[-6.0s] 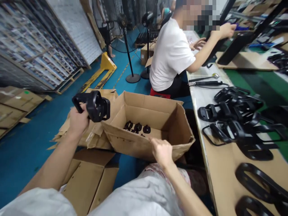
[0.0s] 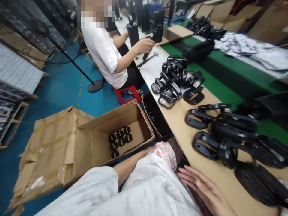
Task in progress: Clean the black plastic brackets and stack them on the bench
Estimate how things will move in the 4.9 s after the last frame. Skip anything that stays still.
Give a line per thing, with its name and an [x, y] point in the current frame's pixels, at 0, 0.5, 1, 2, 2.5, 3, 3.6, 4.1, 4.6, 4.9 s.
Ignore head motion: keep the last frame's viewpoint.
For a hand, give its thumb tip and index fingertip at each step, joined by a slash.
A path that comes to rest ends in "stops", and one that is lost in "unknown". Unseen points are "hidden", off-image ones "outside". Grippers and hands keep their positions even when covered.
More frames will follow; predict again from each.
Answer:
left hand: [155, 148]/[158, 150] [174, 145]/[173, 144] outside/[264, 119] unknown
right hand: [197, 177]/[185, 168] [203, 189]/[189, 173] outside outside outside outside outside unknown

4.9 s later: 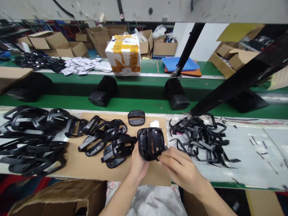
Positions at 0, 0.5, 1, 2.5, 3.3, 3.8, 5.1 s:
black slotted plastic bracket: [152, 144] [151, 147] [152, 160] [165, 160] [160, 161] [154, 163] [148, 166]
black curved plastic strap: [163, 150] [164, 150] [167, 157] [152, 158] [151, 152] [145, 157] [140, 156]
left hand: [146, 141]/[147, 139] [144, 141]/[146, 138] [145, 144]/[150, 148] [149, 146]/[152, 155] [153, 161]/[149, 167] [150, 164]/[150, 169] [139, 159]/[136, 166]
right hand: [162, 161]/[158, 161] [161, 162]/[158, 165] [161, 167]/[158, 158] [170, 170]/[156, 137] [151, 174]/[154, 140] [149, 177]/[146, 144] [152, 137]/[148, 134]

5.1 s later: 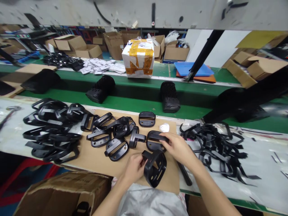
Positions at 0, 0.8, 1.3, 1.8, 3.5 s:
black slotted plastic bracket: [156, 169] [160, 167] [160, 165] [162, 155] [159, 139]
black curved plastic strap: [148, 157] [150, 155] [151, 154] [155, 144] [153, 141]
hammer with white wrapped head: [176, 157] [176, 157] [176, 157] [171, 144] [162, 131]
black slotted plastic bracket: [156, 141] [97, 140] [99, 137] stops
pile of black plastic brackets: [53, 130] [53, 130] [53, 130] [53, 130] [44, 127]
left hand: [147, 160]/[143, 167] [153, 159]/[149, 161] [152, 157]/[149, 161] [154, 147]/[153, 149] [59, 139]/[33, 139]
right hand: [162, 140]/[158, 136] [104, 147]/[105, 148] [130, 142]/[123, 138] [173, 158]/[174, 145] unknown

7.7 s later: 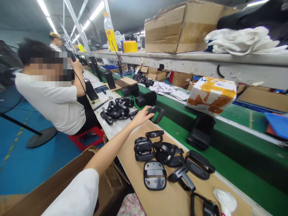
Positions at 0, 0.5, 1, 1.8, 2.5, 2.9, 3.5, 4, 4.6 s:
black slotted plastic bracket: [211, 208] outside outside outside outside outside outside outside outside
black curved plastic strap: [196, 201] [197, 208] outside outside outside outside outside outside [204, 213]
hammer with white wrapped head: [226, 205] [226, 205] [226, 205] outside outside outside outside outside outside
black plastic bracket with strap: [156, 114] [122, 127] [126, 129] stops
left hand: [153, 115]/[152, 111] [119, 128]/[117, 122] unknown

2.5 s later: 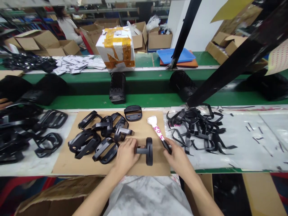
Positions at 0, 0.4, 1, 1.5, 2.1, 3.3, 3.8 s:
black slotted plastic bracket: [149, 151] [152, 144] [155, 141] [156, 137] [156, 136] [155, 131] [161, 142]
black curved plastic strap: [141, 151] [145, 143] [148, 139] [149, 136] [148, 135] [148, 130] [147, 134]
hammer with white wrapped head: [160, 135] [175, 156] [170, 158] [167, 157] [175, 153] [172, 143] [172, 135]
left hand: [138, 146]/[137, 148] [141, 140]/[140, 143] [143, 143]/[141, 143] [144, 137]/[143, 140] [144, 137]/[143, 139] [144, 134]/[144, 137] [143, 144]/[139, 153]
right hand: [166, 149]/[161, 139] [178, 163]/[172, 166] [173, 168]/[169, 167] [170, 168]/[167, 158] [176, 170]/[174, 158] [170, 158]/[171, 148] [162, 160]/[171, 162]

